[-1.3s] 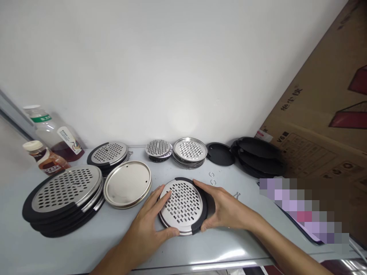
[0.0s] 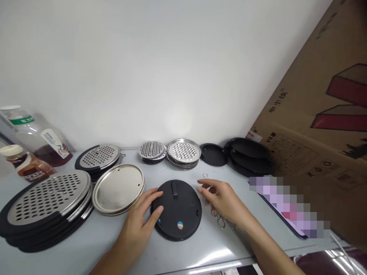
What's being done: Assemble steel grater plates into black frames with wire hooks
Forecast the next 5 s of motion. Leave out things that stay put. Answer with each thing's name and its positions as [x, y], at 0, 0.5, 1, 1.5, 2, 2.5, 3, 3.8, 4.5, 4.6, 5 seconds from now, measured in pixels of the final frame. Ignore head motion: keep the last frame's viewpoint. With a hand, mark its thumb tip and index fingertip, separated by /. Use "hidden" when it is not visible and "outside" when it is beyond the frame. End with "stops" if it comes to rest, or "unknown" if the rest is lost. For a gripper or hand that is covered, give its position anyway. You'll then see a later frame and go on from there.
wire snap hook: hidden hidden hidden [206, 192] [210, 177] [209, 168] [182, 167] [178, 181] [174, 191] stops
small metal ring: hidden hidden hidden hidden hidden hidden [172, 180] [169, 182] [170, 191] stops
left hand: [159, 205]/[163, 194] [160, 208]/[164, 198] [161, 210]/[164, 198] [180, 197]/[187, 190] [208, 193]/[207, 187] [206, 190]/[206, 191] [172, 182]/[175, 178] [169, 180]/[171, 178] [174, 189]/[176, 185] [173, 189]/[175, 185] [174, 190]/[173, 188]
right hand: [200, 186]/[197, 184] [220, 192]/[211, 189] [220, 202]/[211, 196] [216, 204]/[206, 197] [218, 180]/[212, 179] [211, 169]/[206, 166] [185, 170]/[183, 168] [181, 182]/[182, 180] [178, 194]/[177, 191] [177, 196]/[177, 192] [173, 195]/[169, 194]

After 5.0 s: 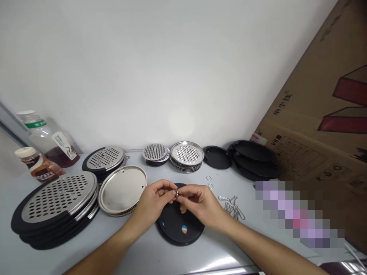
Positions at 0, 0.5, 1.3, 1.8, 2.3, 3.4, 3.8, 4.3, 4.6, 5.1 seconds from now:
wire snap hook: [177, 194] [176, 193] [177, 197] [175, 199] [177, 196] [180, 185] [178, 183] stops
small metal ring: [174, 193] [174, 193] [174, 197] [173, 199] [175, 196] [178, 185] [176, 184] stops
left hand: [178, 192]/[177, 190] [175, 191]/[178, 190] [177, 202]/[188, 194] [176, 205]/[182, 199] [177, 199]/[182, 194] [174, 187]/[180, 183] [171, 185]/[178, 183] [171, 186]/[178, 184] [170, 187]/[178, 185] [170, 194]/[177, 185]
right hand: [177, 198]/[172, 196] [177, 196]/[170, 198] [179, 197]/[178, 207] [177, 200]/[185, 213] [179, 196]/[186, 212] [182, 187]/[179, 186] [183, 185]/[178, 185] [184, 185]/[175, 186] stops

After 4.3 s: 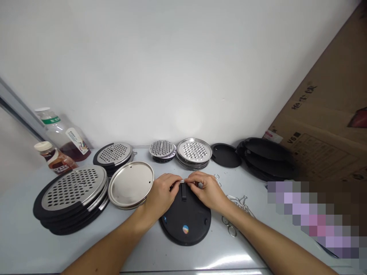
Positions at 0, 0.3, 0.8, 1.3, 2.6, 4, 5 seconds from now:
left hand: [177, 182]/[184, 180] [177, 183]/[184, 182] [177, 190]/[183, 181] [177, 190]/[183, 181] [176, 191]/[184, 183] [175, 191]/[188, 183] [178, 190]/[184, 178]

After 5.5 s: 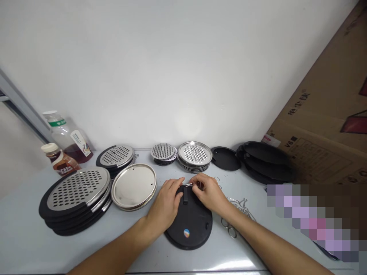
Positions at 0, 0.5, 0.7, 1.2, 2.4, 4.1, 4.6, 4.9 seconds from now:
steel grater plate in black frame: [188, 217] [191, 217] [192, 217] [199, 219] [197, 216] hidden [114, 153] [116, 152]
wire snap hook: [189, 185] [191, 180] [191, 177] [200, 179] hidden hidden hidden hidden
small metal ring: [184, 186] [190, 184] [191, 182] [200, 187] hidden hidden hidden hidden
left hand: [179, 192]/[186, 179] [187, 198]/[185, 192] [187, 194]/[185, 189] [189, 187]/[195, 182] [180, 174]/[187, 175] unknown
right hand: [195, 184]/[190, 184] [195, 183]/[191, 177] [199, 181]/[192, 174] [217, 187]/[202, 170] [199, 177]/[197, 191] [194, 182]/[190, 184] [193, 185]/[189, 187] [192, 186]/[189, 190]

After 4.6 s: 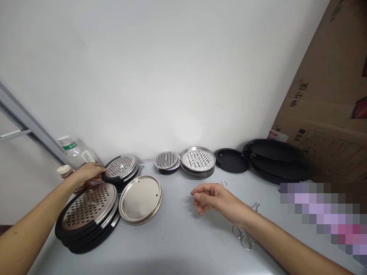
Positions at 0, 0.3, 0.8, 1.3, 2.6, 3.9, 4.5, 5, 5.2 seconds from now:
plain round steel tray: [140, 197] [140, 197] [140, 197] [139, 196] [193, 223] [195, 230] [196, 234] [194, 230] [195, 230]
small perforated steel disc: [167, 160] [167, 160] [167, 160] [167, 160] [167, 160] [185, 198] [190, 219] [193, 228] [192, 229]
left hand: [109, 161]/[107, 160] [115, 167]/[114, 167] [156, 204]/[154, 200] [155, 204]/[157, 204] [198, 262]/[205, 265] [183, 221]/[179, 194] [187, 248]/[188, 211] [195, 258]/[191, 224] [192, 259]/[189, 217]
right hand: [195, 194]/[192, 197] [195, 195]/[193, 199] [219, 184]/[217, 189] [230, 188]/[231, 191] [222, 194]/[218, 196] [207, 259]/[204, 201] [209, 268]/[201, 203] stops

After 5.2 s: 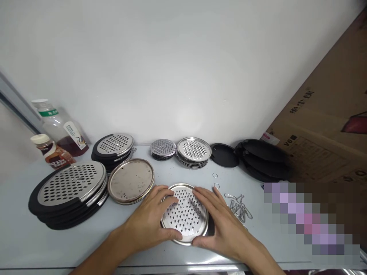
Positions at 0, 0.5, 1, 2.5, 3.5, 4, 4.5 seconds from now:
small perforated steel disc: [183, 213] [182, 212] [182, 213] [184, 222] hidden hidden hidden
perforated steel grater plate: [193, 149] [193, 149] [193, 149] [195, 186] [184, 211] stops
left hand: [180, 240]/[180, 202] [178, 237]/[178, 202] [176, 233]/[179, 204] [173, 228]/[157, 177] [165, 236]/[168, 194] [170, 238]/[173, 201] [169, 237]/[174, 203]
right hand: [195, 246]/[193, 191] [195, 247]/[193, 192] [195, 248]/[193, 192] [223, 185]/[217, 182] [201, 212]/[198, 196] [200, 242]/[197, 197] [198, 245]/[196, 199]

